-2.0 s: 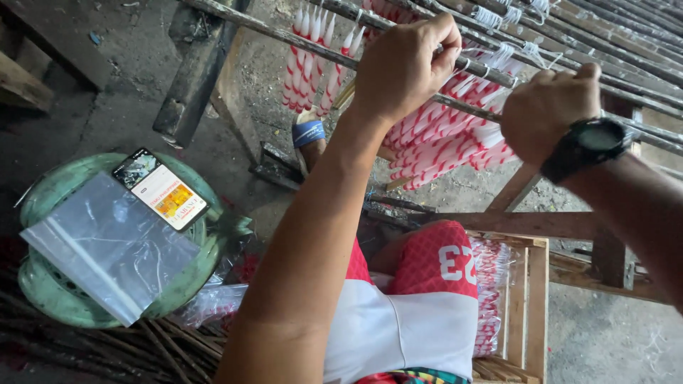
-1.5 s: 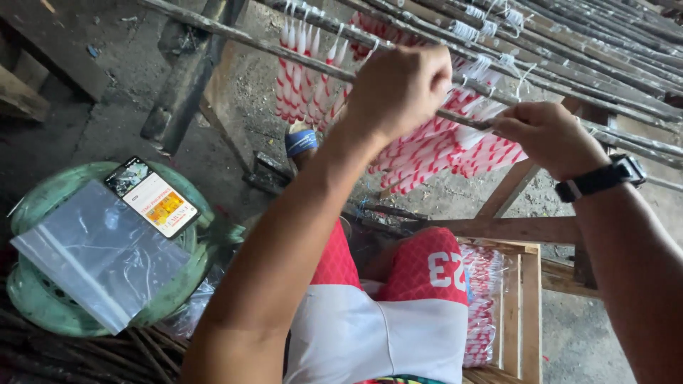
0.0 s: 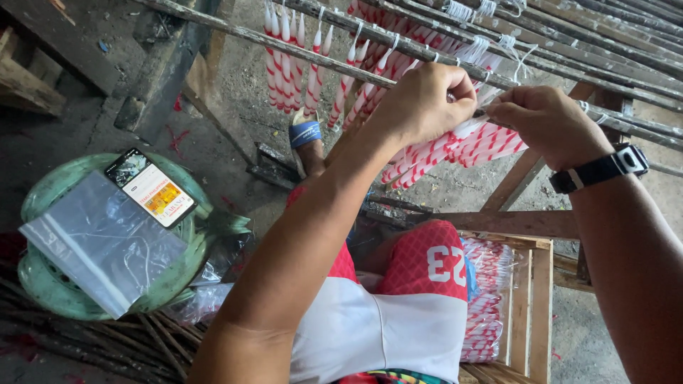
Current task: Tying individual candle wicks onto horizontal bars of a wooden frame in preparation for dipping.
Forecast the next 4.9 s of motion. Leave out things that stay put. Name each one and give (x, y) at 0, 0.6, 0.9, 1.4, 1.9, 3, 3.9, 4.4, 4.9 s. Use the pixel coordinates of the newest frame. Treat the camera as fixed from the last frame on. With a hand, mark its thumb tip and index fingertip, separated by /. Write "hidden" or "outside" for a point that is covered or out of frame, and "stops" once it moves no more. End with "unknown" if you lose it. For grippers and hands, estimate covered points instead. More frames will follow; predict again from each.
short white string: (480, 111) (471, 111) (474, 111) (474, 112) (474, 112) (456, 107) (538, 102) (546, 75) (527, 82)
left hand: (468, 104)/(466, 115) (449, 94)/(444, 109) (459, 97)/(450, 112) (458, 99)/(453, 112) (455, 99)/(450, 116) (431, 130)/(428, 126) (555, 101)/(534, 103) (528, 86)/(527, 80) (505, 103)/(500, 105)
right hand: (491, 109)/(493, 125) (491, 110)/(494, 126) (490, 111)/(495, 127) (492, 111)/(495, 126) (489, 110)/(493, 126) (509, 125)/(509, 118) (527, 114)/(525, 107) (565, 77)/(554, 84) (567, 74)/(549, 71)

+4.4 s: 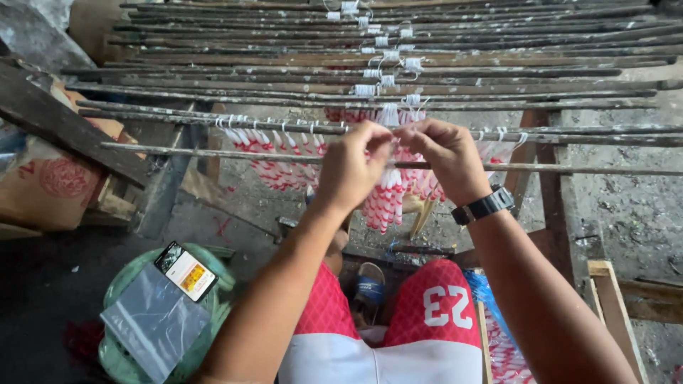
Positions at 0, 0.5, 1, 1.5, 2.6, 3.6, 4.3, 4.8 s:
short white string: (393, 134) (397, 139) (416, 128) (419, 126) (397, 181) (411, 175) (418, 171) (417, 173)
left hand: (393, 143)/(391, 139) (391, 157)/(385, 160) (419, 143)/(413, 141) (425, 139)/(417, 134) (396, 201)/(390, 208) (404, 175)/(402, 176) (411, 172)/(409, 171) (410, 170)/(407, 170)
right hand: (395, 135)/(392, 141) (417, 127)/(410, 127) (427, 123)/(419, 117) (432, 121)/(421, 115) (407, 182)/(383, 188) (416, 173)/(416, 177) (422, 172)/(422, 179) (423, 173)/(424, 172)

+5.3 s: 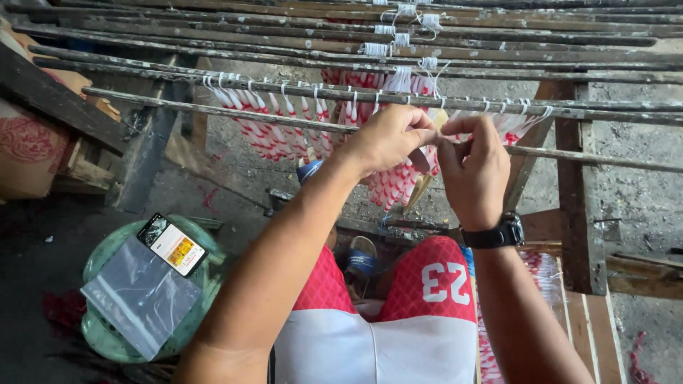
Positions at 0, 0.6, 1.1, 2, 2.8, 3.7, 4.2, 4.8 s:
thin wooden rod with a bunch of candles: (410, 138) (410, 138) (410, 138) (410, 138) (400, 153) (381, 114) stops
dark wax-spotted wooden rod: (393, 98) (393, 98) (393, 98) (393, 98) (388, 99) (358, 63) outside (326, 146)
bunch of red-and-white striped candles: (355, 123) (355, 123) (355, 123) (355, 123) (367, 128) (322, 158) (240, 212) (307, 198)
short white string: (439, 134) (437, 136) (445, 134) (475, 134) (401, 165) (401, 165) hidden hidden
left hand: (438, 135)/(440, 142) (436, 130)/(440, 135) (437, 134)/(445, 134) (453, 138)/(452, 142) (331, 103)/(328, 89) unknown
right hand: (442, 138)/(451, 134) (437, 142)/(444, 142) (449, 138)/(448, 143) (500, 140)/(493, 152) (435, 164)/(437, 153) (416, 124)/(417, 113) (481, 204)/(485, 204) (565, 183)/(565, 179)

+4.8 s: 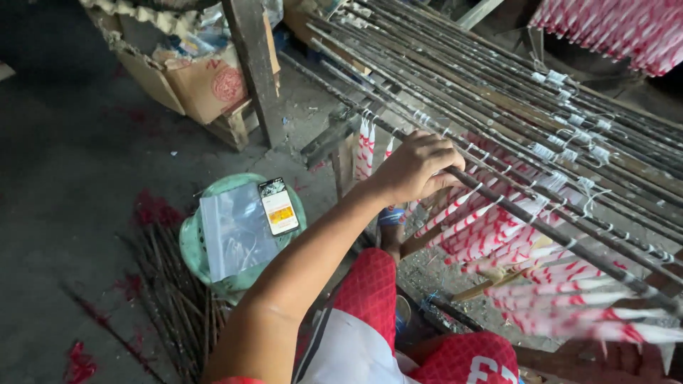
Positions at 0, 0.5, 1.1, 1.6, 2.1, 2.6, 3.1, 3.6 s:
dark wax-spotted wooden rod: (496, 198) (486, 199) (494, 208) (511, 207) (529, 208) (545, 210) (510, 205) (526, 212)
bunch of red-and-white striped candles: (470, 226) (466, 230) (466, 231) (467, 227) (470, 233) (454, 233) (433, 211) (453, 227)
left hand: (464, 183)/(459, 168) (436, 198)/(435, 182) (409, 182)/(401, 157) (459, 233)/(459, 206) (507, 270)/(526, 241) (505, 262)/(515, 236) (371, 155)/(354, 138) (456, 198)/(446, 191)

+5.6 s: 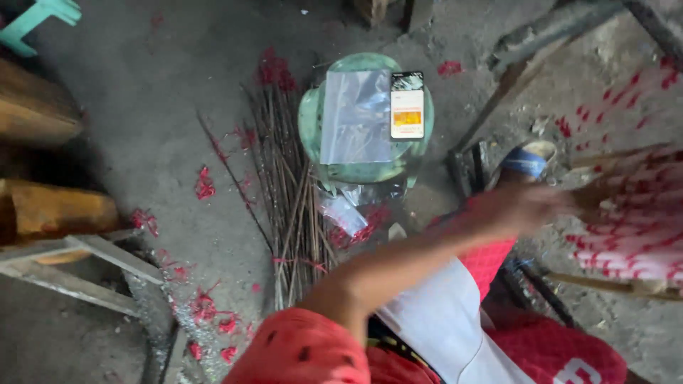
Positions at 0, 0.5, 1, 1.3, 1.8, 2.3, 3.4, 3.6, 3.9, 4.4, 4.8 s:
short white string: hidden (368, 112) (406, 124) (528, 187) (575, 243) (611, 338) outside outside outside outside outside
left hand: (567, 205)/(575, 211) (377, 142)/(376, 136) (408, 131)/(402, 135) (512, 211)/(496, 219) (577, 261)/(560, 266) (620, 347)/(653, 337) outside outside outside outside outside

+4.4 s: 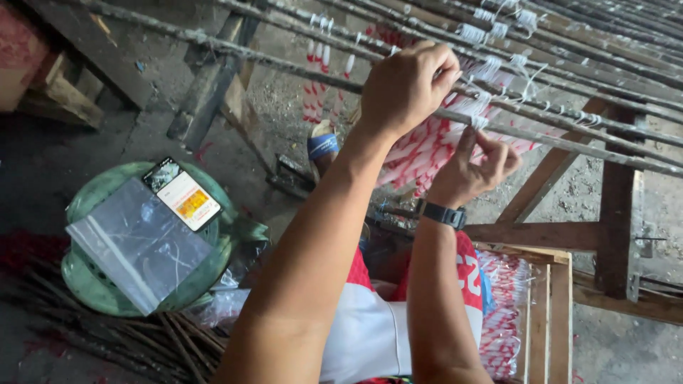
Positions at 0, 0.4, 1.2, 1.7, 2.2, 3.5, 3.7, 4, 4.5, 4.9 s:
short white string: (467, 101) (467, 103) (477, 127) (482, 128) (484, 127) (484, 126) (485, 126) (482, 126) (479, 107) (478, 100)
left hand: (454, 67)/(445, 77) (451, 72)/(441, 86) (451, 127)/(444, 135) (458, 133)/(453, 140) (464, 134)/(459, 139) (463, 128)/(461, 132) (467, 132)/(465, 136) (461, 131)/(459, 137) (457, 79)/(457, 98) (460, 82)/(456, 86)
right hand: (472, 127)/(473, 140) (478, 129)/(481, 134) (495, 134)/(501, 135) (496, 134)/(500, 135) (495, 135)/(498, 135) (492, 132)/(496, 132) (492, 133)/(496, 133) (489, 134)/(494, 133) (482, 130)/(498, 125) (503, 117)/(498, 128)

